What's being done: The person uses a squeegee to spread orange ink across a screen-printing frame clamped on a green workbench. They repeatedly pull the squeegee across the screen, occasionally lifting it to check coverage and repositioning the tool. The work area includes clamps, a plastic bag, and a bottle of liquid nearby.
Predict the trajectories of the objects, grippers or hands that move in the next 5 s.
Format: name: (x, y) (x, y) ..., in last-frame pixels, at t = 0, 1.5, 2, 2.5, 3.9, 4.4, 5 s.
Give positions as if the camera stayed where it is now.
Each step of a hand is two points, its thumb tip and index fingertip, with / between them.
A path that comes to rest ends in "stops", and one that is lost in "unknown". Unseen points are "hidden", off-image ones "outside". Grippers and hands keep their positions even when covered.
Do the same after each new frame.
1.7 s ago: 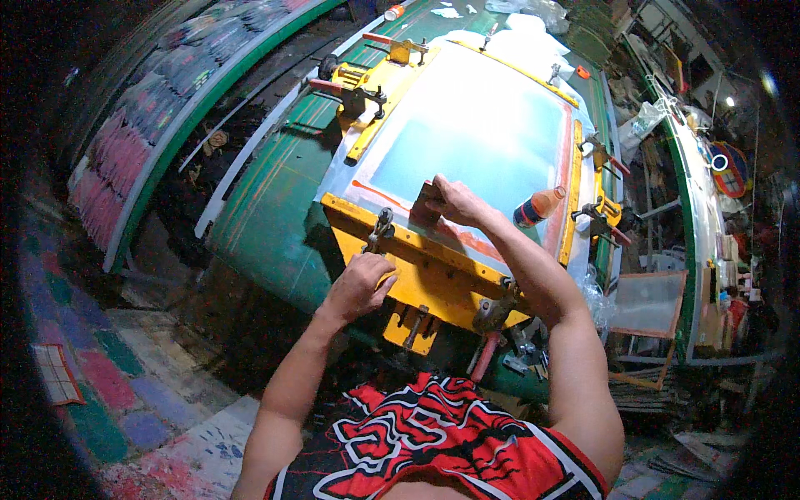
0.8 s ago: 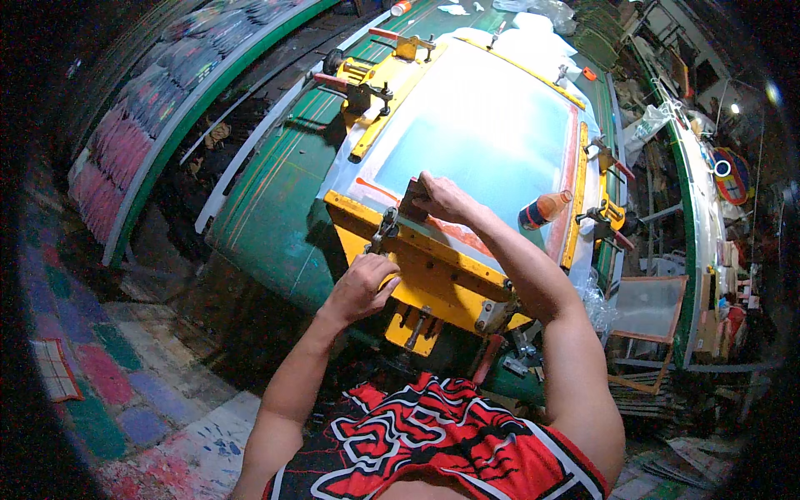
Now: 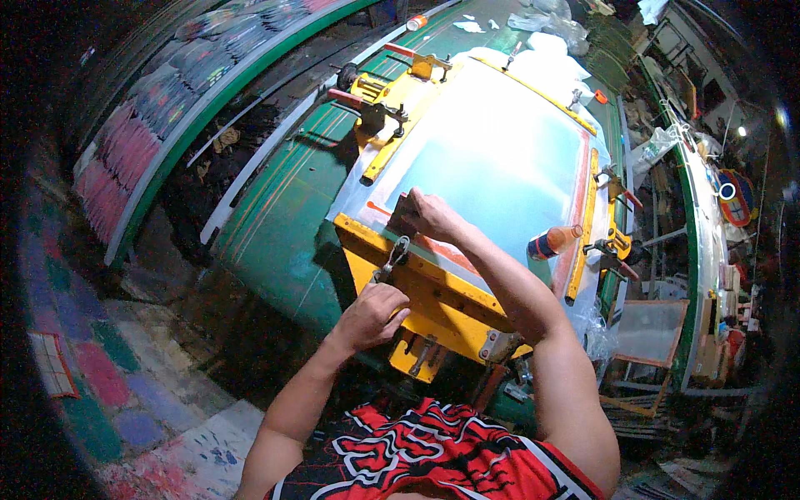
small dark squeegee: (404, 215) (387, 200) (385, 202) (375, 202) (373, 206) (374, 195) (375, 207)
right hand: (404, 216)/(415, 203) (391, 198)/(402, 185) (388, 202)/(395, 186) (377, 195)/(383, 183) (379, 201)/(374, 202) (376, 194)/(378, 189) (379, 192)/(385, 185)

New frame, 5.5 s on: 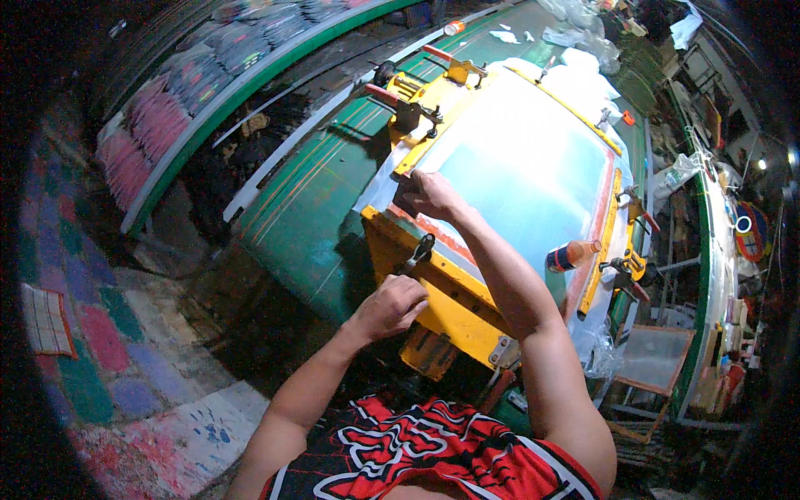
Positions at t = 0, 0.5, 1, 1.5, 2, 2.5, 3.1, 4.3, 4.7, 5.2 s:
small dark squeegee: (405, 196) (405, 204) (409, 197) (409, 206) (418, 205) (416, 209) (432, 214) (458, 232) (464, 240) (477, 246)
right hand: (410, 194)/(416, 186) (410, 205)/(413, 193) (412, 193)/(421, 181) (416, 206)/(424, 193) (426, 207)/(433, 193) (424, 211)/(430, 196) (437, 217)/(445, 205) (464, 234)/(472, 219) (470, 240)/(480, 229) (485, 245)/(492, 233)

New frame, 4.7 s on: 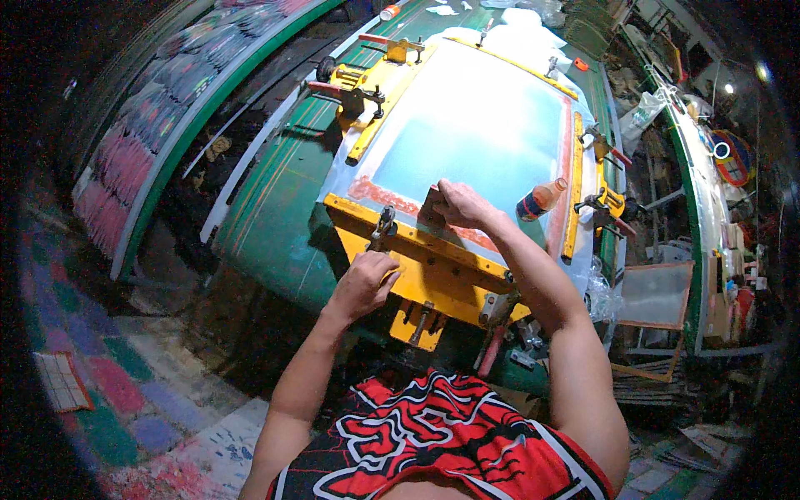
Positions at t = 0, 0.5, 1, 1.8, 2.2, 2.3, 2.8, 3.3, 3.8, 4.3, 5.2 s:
small dark squeegee: (431, 209) (445, 212) (456, 220) (475, 227) (478, 230) (480, 227) (493, 232) (506, 239) (519, 247) (536, 255) (548, 269)
left hand: (396, 276)/(394, 267) (394, 275)/(394, 267) (394, 275)/(393, 267) (393, 275)/(393, 267) (392, 274)/(390, 267) (392, 274)/(390, 267) (426, 296)/(426, 289) (478, 334)/(488, 322) (500, 332)/(509, 321) stops
right hand: (437, 207)/(445, 195) (453, 209)/(457, 196) (459, 217)/(468, 205) (479, 224)/(489, 213) (484, 226)/(491, 217) (486, 225)/(493, 216) (497, 233)/(503, 222) (509, 239)/(517, 228) (524, 248)/(529, 236) (542, 257)/(544, 244) (556, 274)/(547, 265)

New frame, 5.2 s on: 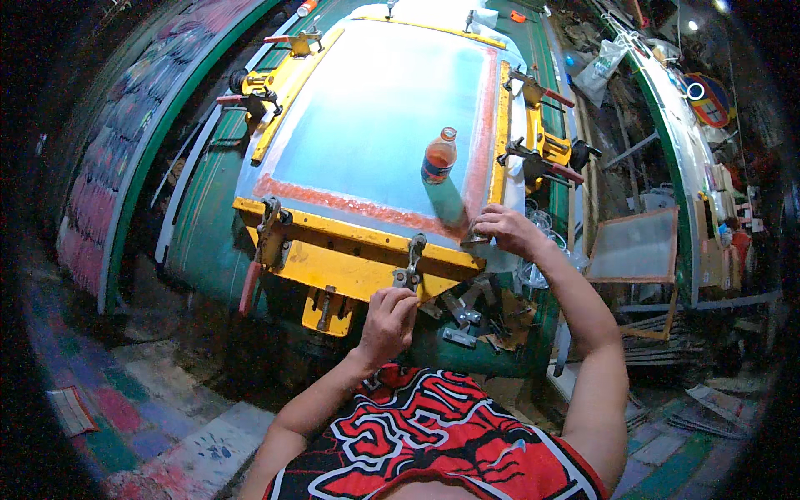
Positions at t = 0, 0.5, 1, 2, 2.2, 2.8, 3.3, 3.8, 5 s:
small dark squeegee: (476, 234) (435, 222) (383, 211) (298, 188) (286, 185) (280, 178) (275, 178) (274, 151) (320, 192)
left hand: (413, 310)/(416, 299) (368, 302)/(367, 288) (281, 271)/(277, 258) (283, 274)/(277, 259) (282, 273)/(276, 259) (280, 271)/(274, 259) stops
right hand: (488, 238)/(474, 230) (453, 223)/(439, 217) (404, 209)/(383, 204) (313, 188)/(298, 184) (302, 189)/(286, 182) (291, 178)/(278, 177) (285, 170)/(275, 173) (273, 156)/(280, 153) (319, 188)/(326, 185)

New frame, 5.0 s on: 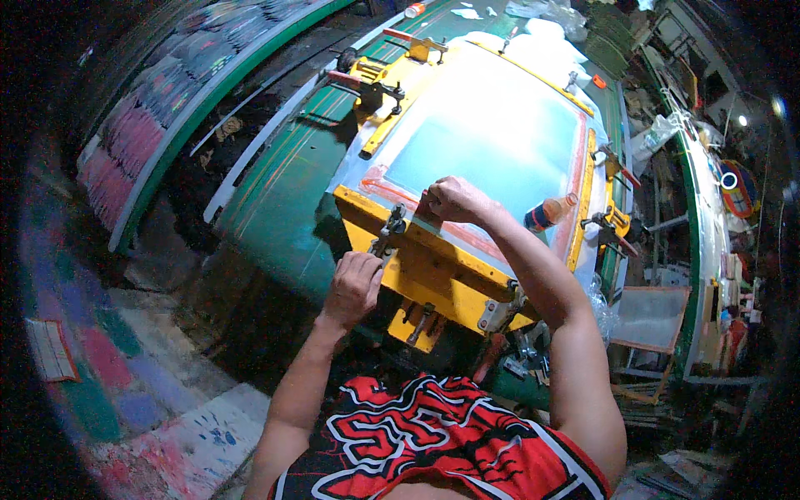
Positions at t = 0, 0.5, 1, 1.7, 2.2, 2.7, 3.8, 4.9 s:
small dark squeegee: (429, 207) (488, 246) (460, 207) (371, 178) (395, 187) (476, 236) (431, 197) (422, 208)
right hand: (431, 204)/(435, 202) (493, 254)/(495, 248) (468, 210)/(468, 208) (381, 177)/(374, 178) (395, 182)/(403, 182) (480, 235)/(484, 233) (443, 198)/(443, 196) (427, 202)/(424, 206)

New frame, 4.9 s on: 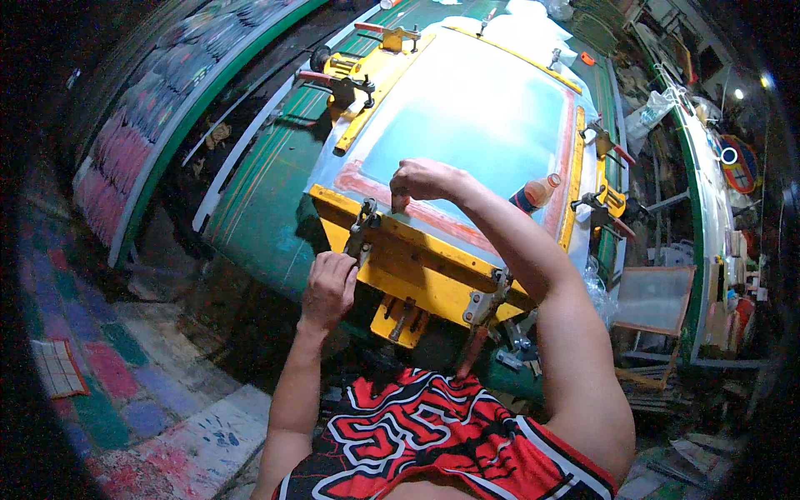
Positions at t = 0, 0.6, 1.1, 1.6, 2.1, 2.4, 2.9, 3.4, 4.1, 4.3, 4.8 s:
small dark squeegee: (400, 200) (453, 220) (488, 239) (526, 253) (442, 226) (466, 235) (503, 247) (540, 267) (486, 250) (504, 254) (533, 263)
left hand: (354, 271)/(353, 261) (352, 270)/(350, 260) (350, 269)/(349, 261) (398, 295)/(399, 288) (416, 314)/(420, 304) (427, 318)/(430, 309) (453, 328)/(457, 324) (491, 345)/(499, 338) stops
right hand: (405, 194)/(403, 198) (461, 214)/(453, 216) (495, 240)/(493, 234) (534, 259)/(530, 254) (453, 220)/(446, 217) (480, 231)/(469, 228) (513, 248)/(512, 241) (548, 271)/(547, 267) (494, 244)/(491, 242) (515, 257)/(511, 250) (539, 266)/(540, 258)

